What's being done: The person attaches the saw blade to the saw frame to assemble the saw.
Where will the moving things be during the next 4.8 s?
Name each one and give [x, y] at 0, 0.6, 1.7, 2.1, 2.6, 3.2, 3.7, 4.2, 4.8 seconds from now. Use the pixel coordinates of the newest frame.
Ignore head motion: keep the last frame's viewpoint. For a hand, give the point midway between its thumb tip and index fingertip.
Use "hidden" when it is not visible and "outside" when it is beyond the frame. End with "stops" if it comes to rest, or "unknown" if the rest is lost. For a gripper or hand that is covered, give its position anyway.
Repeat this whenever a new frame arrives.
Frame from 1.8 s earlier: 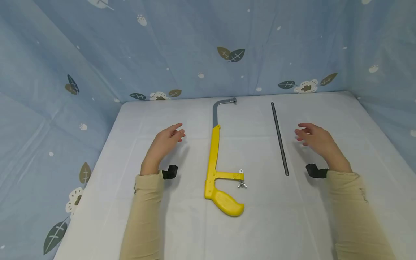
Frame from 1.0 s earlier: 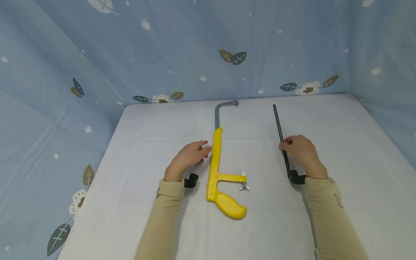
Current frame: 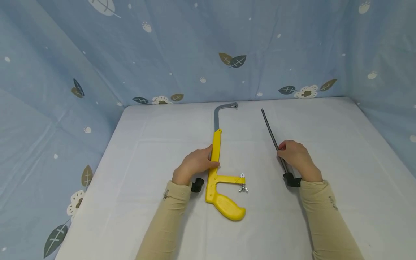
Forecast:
thin metal saw blade: [275, 143] [274, 139] [246, 140] stops
right hand: [280, 152] [278, 145] [246, 144] [244, 144] [243, 146] [244, 144] stops

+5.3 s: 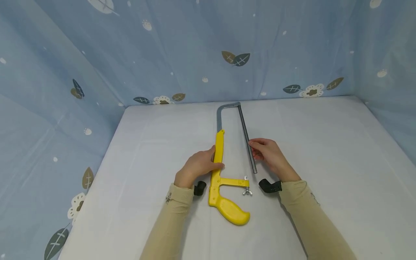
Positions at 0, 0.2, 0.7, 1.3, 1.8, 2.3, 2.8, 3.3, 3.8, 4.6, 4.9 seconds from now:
right hand: [248, 144] [246, 147] [245, 148] [244, 148] [246, 148] [241, 159] [246, 185] [247, 192] stops

